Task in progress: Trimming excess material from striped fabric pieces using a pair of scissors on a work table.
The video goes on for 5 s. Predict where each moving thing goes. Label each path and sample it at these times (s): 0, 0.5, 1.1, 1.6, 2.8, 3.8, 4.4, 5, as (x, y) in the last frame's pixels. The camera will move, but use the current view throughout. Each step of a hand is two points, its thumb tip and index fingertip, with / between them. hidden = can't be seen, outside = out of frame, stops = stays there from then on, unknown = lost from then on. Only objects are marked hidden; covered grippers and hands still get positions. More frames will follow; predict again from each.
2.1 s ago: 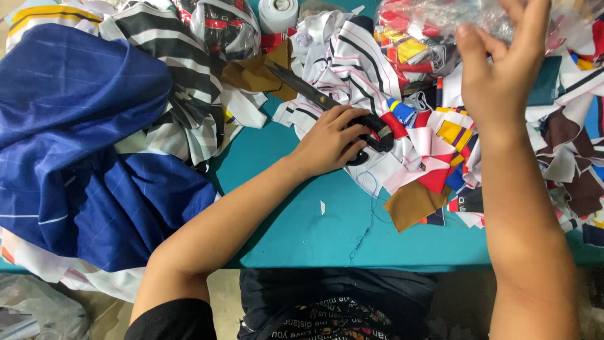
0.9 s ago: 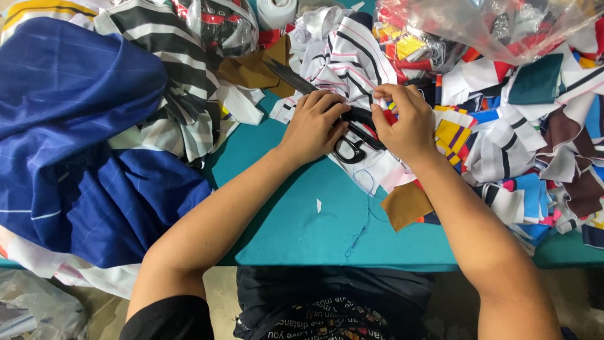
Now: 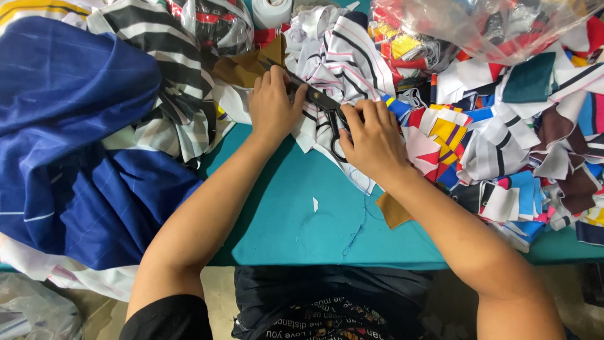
large black scissors: (318, 96) (319, 93) (332, 88) (315, 97) (321, 92) (382, 70) (389, 100) (411, 108)
white fabric with black and pink stripes: (347, 70) (347, 70) (347, 70) (347, 70) (347, 70) (326, 87) (330, 89) (320, 90)
red fabric scrap: hidden hidden hidden hidden hidden (360, 128) (352, 123) (356, 115)
left hand: (304, 88)/(288, 83) (297, 81)/(275, 63) (310, 78)/(300, 60) (337, 102)/(335, 117) (326, 103)/(329, 123) (340, 136)/(346, 131) (324, 108)/(325, 103) (336, 130)/(349, 119)
right hand: (342, 129)/(345, 108) (345, 127)/(350, 105) (351, 124)/(356, 106) (340, 123)/(347, 103) (331, 160)/(338, 115) (377, 113)/(396, 88) (408, 148)/(410, 125) (413, 154)/(431, 136)

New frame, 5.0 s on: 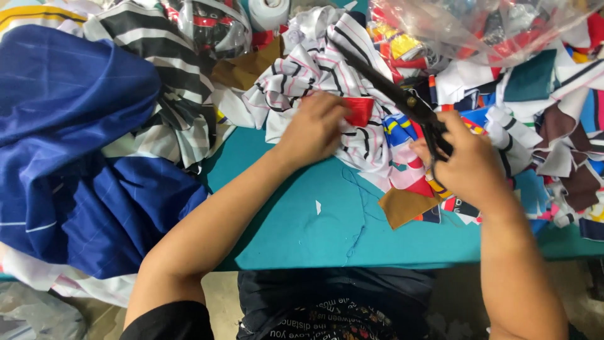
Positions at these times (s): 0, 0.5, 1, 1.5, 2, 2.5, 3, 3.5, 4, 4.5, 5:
large black scissors: (412, 102) (429, 130) (444, 128) (451, 131) (482, 141) (492, 120) (477, 131) (485, 115) (481, 117) (450, 121) (438, 105)
white fabric with black and pink stripes: (319, 87) (313, 84) (320, 84) (326, 89) (338, 101) stops
red fabric scrap: (356, 110) (314, 99) (322, 104) (365, 123) (417, 117) stops
blue fabric scrap with yellow stripes: (399, 129) (399, 129) (399, 129) (399, 129) (399, 129) (418, 135) (433, 140) (444, 143) (456, 143) hidden hidden
left hand: (336, 127)/(349, 115) (332, 136)/(327, 126) (331, 128)/(331, 118) (373, 133)/(365, 128) (399, 127)/(403, 137) (455, 183)/(462, 180) (407, 149)/(406, 136) (440, 143)/(451, 143) (456, 134)/(468, 117) (469, 152)/(487, 116) (439, 223)/(445, 177)
right hand: (415, 149)/(432, 130) (441, 176)/(451, 148) (449, 181)/(468, 154) (442, 183)/(464, 160) (461, 189)/(486, 162) (473, 171)/(502, 141) (449, 181)/(477, 154) (455, 169)/(488, 141) (452, 170)/(483, 141) (432, 169)/(456, 141) (424, 160)/(449, 127)

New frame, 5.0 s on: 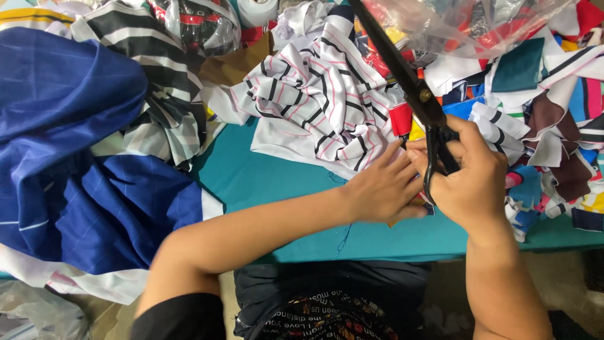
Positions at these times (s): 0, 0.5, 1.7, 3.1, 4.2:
large black scissors: (424, 95) (443, 99) (385, 91) (343, 98) (275, 197)
white fabric with black and pink stripes: (316, 102) (309, 104) (308, 115) (304, 108) (311, 116)
left hand: (430, 215)/(435, 168) (281, 151)/(284, 150) (284, 131)/(259, 138) (309, 143)/(312, 109) (281, 115)/(296, 110)
right hand: (411, 151)/(435, 117) (435, 152)/(455, 128) (386, 143)/(405, 113) (352, 128)/(366, 110) (316, 197)/(306, 186)

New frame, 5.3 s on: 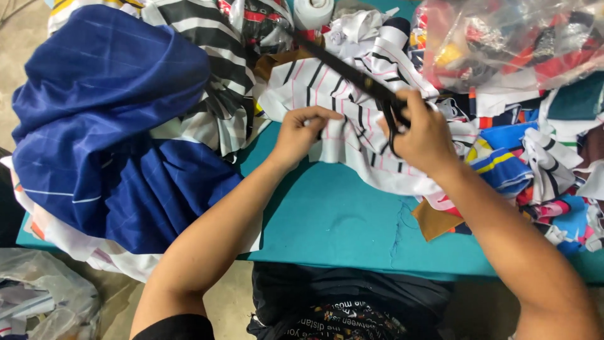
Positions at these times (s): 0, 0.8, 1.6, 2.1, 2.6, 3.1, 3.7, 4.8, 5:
large black scissors: (368, 83) (406, 122) (398, 121) (392, 121) (392, 118) (387, 122) (388, 121) (423, 97) (424, 101)
white fabric with black and pink stripes: (357, 111) (373, 120) (408, 95) (391, 101) (387, 100) (389, 101) (389, 99) (393, 110) (389, 110)
left hand: (324, 118)/(342, 114) (342, 132)/(358, 125) (362, 130)/(383, 126) (359, 132)/(377, 126) (357, 133)/(374, 135) (354, 135)/(372, 136) (357, 130)/(373, 121) (366, 139)/(384, 134) (355, 133)/(369, 113)
right hand: (383, 120)/(395, 99) (401, 150)/(423, 136) (414, 148)/(427, 130) (409, 151)/(420, 129) (410, 144)/(418, 129) (404, 153)/(414, 131) (407, 150)/(415, 131) (435, 135)/(451, 115) (431, 144)/(450, 118)

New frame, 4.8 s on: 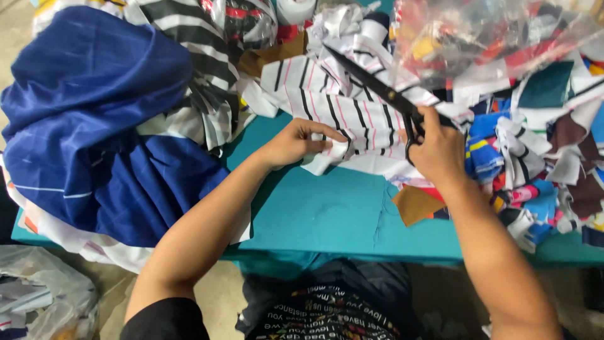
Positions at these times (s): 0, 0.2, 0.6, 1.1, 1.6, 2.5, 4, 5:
large black scissors: (392, 96) (390, 101) (394, 134) (427, 121) (417, 124) (370, 196) (354, 189) (353, 181)
white fabric with black and pink stripes: (357, 111) (355, 111) (359, 104) (363, 100) (361, 103) (370, 99) (366, 105) (365, 102)
left hand: (333, 139)/(349, 134) (324, 133)/(336, 114) (324, 131)/(334, 111) (346, 126)/(361, 111) (334, 136)/(349, 129) (336, 108)/(341, 92) (340, 134)/(349, 98) (344, 141)/(346, 87)
right hand: (404, 133)/(418, 113) (397, 142)/(414, 117) (415, 168)/(422, 144) (409, 172)/(428, 148) (400, 176)/(415, 149) (396, 251)/(366, 212) (348, 236)/(342, 209) (358, 236)/(351, 192)

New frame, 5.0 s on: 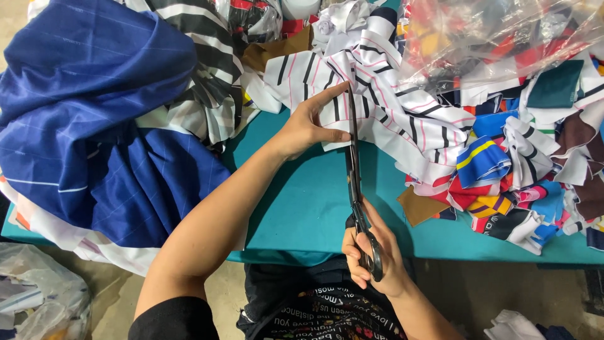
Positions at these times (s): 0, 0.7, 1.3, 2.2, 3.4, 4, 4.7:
left hand: (346, 139)/(349, 85) (343, 123)/(346, 86) (342, 134)/(347, 86) (347, 142)/(349, 85) (341, 133)/(346, 86) (341, 126)/(344, 87) (340, 117)/(342, 83)

